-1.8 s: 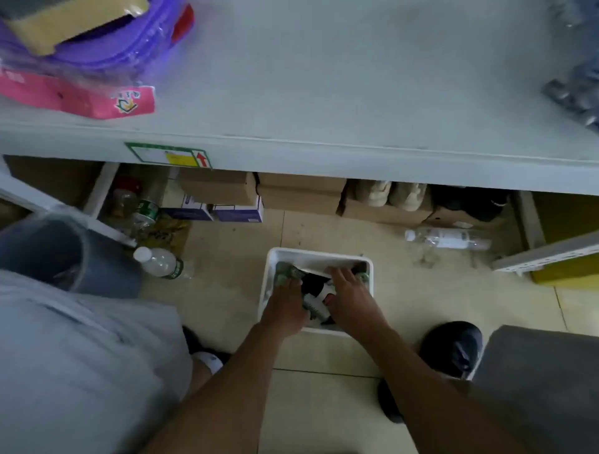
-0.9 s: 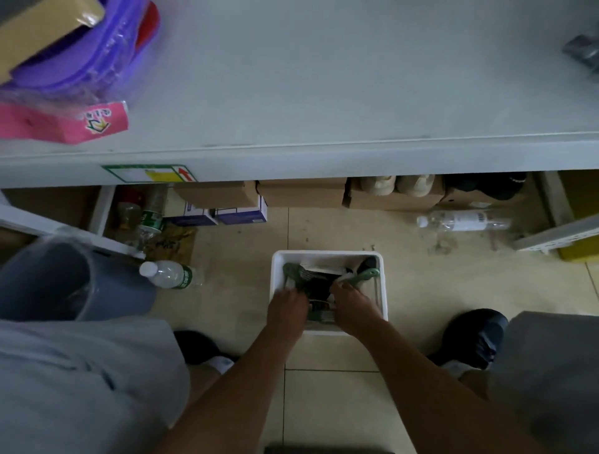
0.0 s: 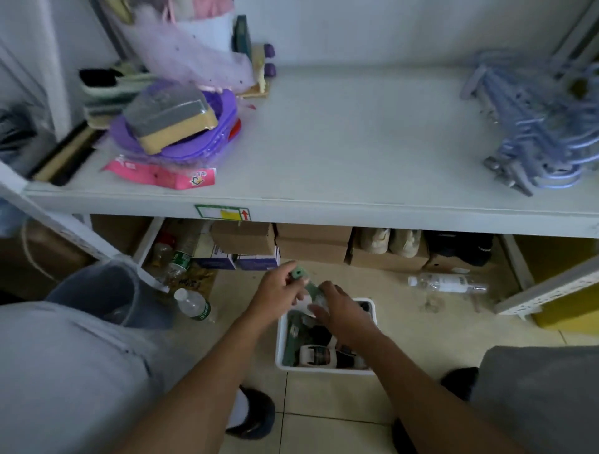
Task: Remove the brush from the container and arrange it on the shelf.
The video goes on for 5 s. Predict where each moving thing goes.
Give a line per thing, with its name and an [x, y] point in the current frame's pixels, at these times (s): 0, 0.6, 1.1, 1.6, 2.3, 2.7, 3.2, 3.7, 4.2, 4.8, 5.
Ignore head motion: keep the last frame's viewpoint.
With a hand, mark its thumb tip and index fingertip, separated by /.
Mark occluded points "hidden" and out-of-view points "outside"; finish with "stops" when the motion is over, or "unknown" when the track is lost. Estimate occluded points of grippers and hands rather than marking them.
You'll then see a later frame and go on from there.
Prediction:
green brush with white bristles: [309, 288] [306, 185] [295, 151] [302, 147] stops
green brush with white bristles: [356, 322] [356, 322] [356, 322] [356, 322] [345, 325] [341, 321] [342, 167] [333, 149] stops
green brush with white bristles: hidden hidden hidden [360, 361] [360, 361] [360, 361] [360, 361] [360, 361] [360, 361] [339, 343] [332, 337]
left hand: [305, 278]/[304, 275] [287, 195]/[283, 192] [299, 154]/[283, 139] [300, 180]/[295, 156] [290, 263]/[285, 241] [283, 270]/[286, 253] [258, 179]/[264, 167] [279, 199]/[284, 171] [297, 222]/[297, 215] [296, 264]/[294, 246] [299, 265]/[296, 248]
right hand: [310, 307]/[317, 291] [332, 193]/[325, 164] [305, 158]/[295, 121] [319, 178]/[309, 137] [361, 316]/[357, 301] [343, 311]/[339, 306] [370, 123]/[359, 120] [326, 169]/[326, 171] [324, 250]/[331, 252] [364, 354]/[361, 348] [365, 345]/[361, 339]

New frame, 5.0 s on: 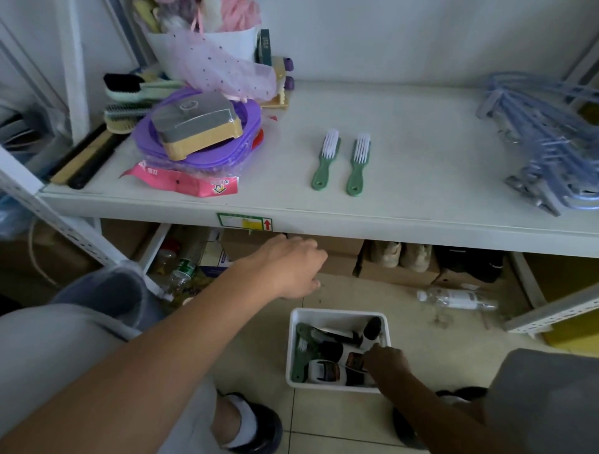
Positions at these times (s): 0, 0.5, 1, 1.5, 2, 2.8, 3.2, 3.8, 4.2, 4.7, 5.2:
green brush with white bristles: [326, 160] [326, 160] [326, 160] [326, 160] [318, 150] [311, 145] stops
green brush with white bristles: [358, 165] [358, 165] [358, 165] [358, 165] [350, 159] [327, 150] stops
green brush with white bristles: [351, 353] [332, 336] [381, 164] [386, 160] [374, 154] [346, 144] stops
green brush with white bristles: [300, 358] [300, 358] [300, 358] [300, 358] [300, 358] [300, 358] [300, 358] [299, 362] [300, 345] [312, 297] [383, 132]
left hand: [322, 278]/[318, 260] [322, 273]/[318, 256] [315, 170]/[316, 158] [332, 202]/[333, 181] [327, 190]/[322, 175] [315, 195]/[321, 177] [295, 268]/[298, 261] [293, 274]/[304, 236] [293, 280]/[308, 243] [304, 235]/[309, 219] [277, 186]/[277, 165]
right hand: [381, 362]/[375, 356] [347, 317]/[354, 313] [433, 161]/[425, 163] [389, 188]/[389, 183] [348, 177]/[341, 162] [334, 198]/[333, 180] [304, 304]/[305, 296] [303, 362]/[305, 367] [298, 354]/[300, 358] [319, 300]/[324, 297] [400, 146]/[395, 145]

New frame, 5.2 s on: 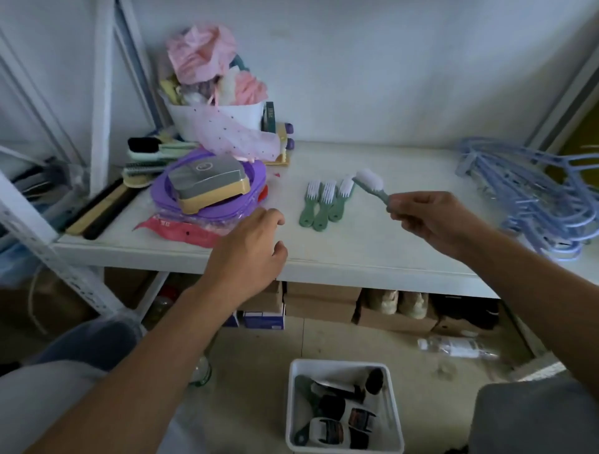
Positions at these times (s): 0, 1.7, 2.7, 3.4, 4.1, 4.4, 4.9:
green brush with white bristles: [376, 190] [350, 195] stops
dark green brush with white bristles: [307, 391] hidden [344, 291] [436, 221] [422, 222] [403, 213] [374, 199]
left hand: [283, 239]/[283, 220] [305, 323]/[310, 311] [291, 265]/[307, 250] [299, 254]/[313, 233] [304, 262]/[317, 242] [305, 266]/[319, 246] [297, 269]/[312, 250]
right hand: [392, 203]/[387, 202] [296, 384]/[298, 381] [364, 257]/[354, 254] [479, 226]/[486, 225] [442, 244]/[466, 243] [412, 233]/[427, 231] [369, 215]/[375, 210]

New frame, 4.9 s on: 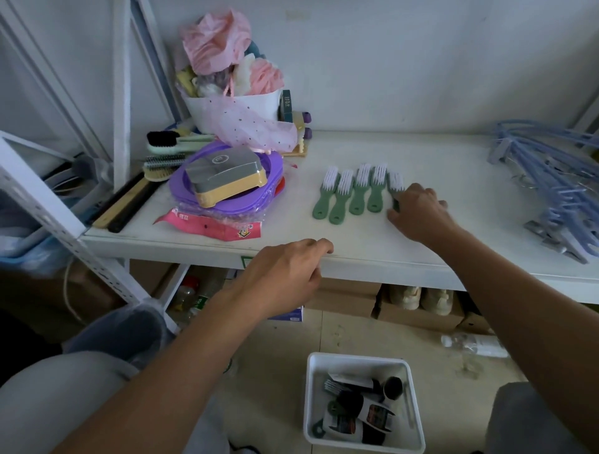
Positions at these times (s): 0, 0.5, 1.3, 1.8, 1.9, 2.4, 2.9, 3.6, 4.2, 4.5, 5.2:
dark green brush with white bristles: [335, 408] [335, 408] [335, 408] [337, 389] [337, 385] [340, 356] [448, 177] [407, 199] stops
left hand: [315, 265]/[330, 245] [316, 264]/[325, 248] [316, 346]/[319, 310] [318, 330]/[325, 310] [319, 330]/[327, 309] [322, 293]/[319, 294] [311, 264]/[314, 265] [320, 276]/[323, 279] [301, 335]/[305, 330] [315, 342]/[320, 336] [317, 341]/[318, 336]
right hand: [392, 207]/[398, 202] [373, 228]/[370, 211] [349, 406]/[348, 399] [334, 409]/[331, 401] [337, 406]/[337, 399] [342, 313]/[340, 315] [485, 164]/[477, 160] [393, 234]/[386, 247] [367, 380]/[364, 373] [351, 406]/[351, 401] [342, 413]/[344, 404]

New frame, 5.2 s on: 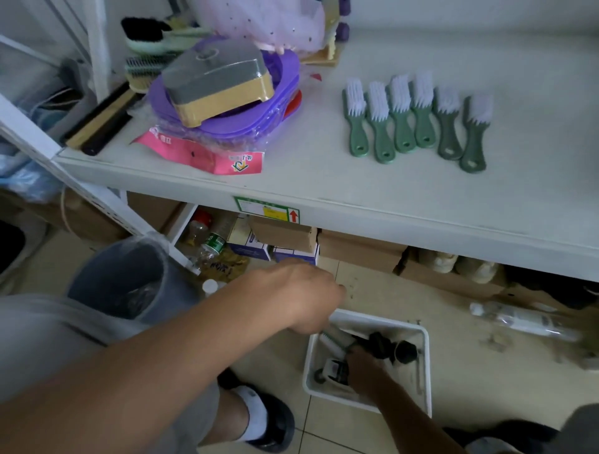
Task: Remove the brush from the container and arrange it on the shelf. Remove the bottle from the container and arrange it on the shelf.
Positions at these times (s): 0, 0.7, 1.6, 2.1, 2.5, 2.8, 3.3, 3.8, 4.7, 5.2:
green brush with white bristles: [337, 344] [365, 259] [398, 174] stops
gray brush with white bristles: [321, 375] [321, 375] [321, 375] [321, 375] [321, 375] [331, 358] [322, 363] [478, 133] [472, 153] [472, 153]
left hand: [321, 307]/[323, 300] [340, 222]/[343, 232] [335, 247]/[332, 254] [316, 281]/[316, 279] unknown
right hand: [346, 367]/[349, 358] [416, 258]/[398, 260] [361, 299]/[350, 301] [350, 366]/[345, 352] unknown

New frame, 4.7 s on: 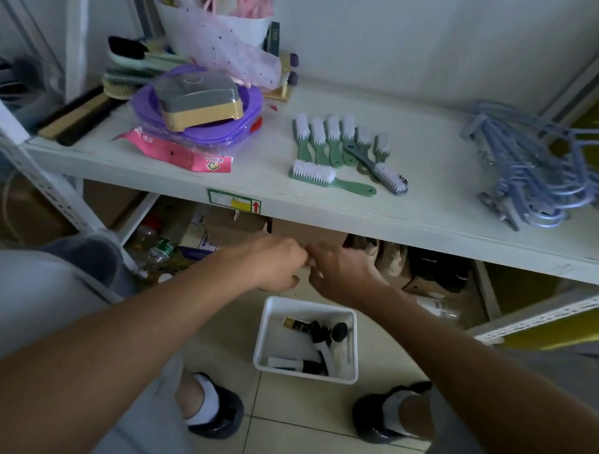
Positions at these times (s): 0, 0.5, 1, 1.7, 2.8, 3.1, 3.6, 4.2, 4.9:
white bottle with black cap: [339, 337] [334, 340] [322, 319] [373, 166] [317, 82] stops
white bottle with black cap: [322, 347] [322, 347] [322, 347] [322, 347] [322, 347] [322, 347] [322, 347] [319, 343] [305, 284]
left hand: [298, 276]/[298, 265] [294, 271]/[297, 272] [294, 271]/[296, 266] [294, 194]/[303, 190] [267, 143]/[269, 134] [270, 160]/[274, 142] [277, 239]/[278, 225] [289, 262]/[303, 227] [282, 248]/[285, 230]
right hand: [316, 268]/[309, 260] [332, 337]/[330, 325] [319, 324]/[320, 315] [370, 118]/[398, 164] [303, 40]/[327, 60] [323, 65]/[339, 70] [302, 289]/[310, 291] [318, 348]/[320, 341] [298, 290]/[301, 276]

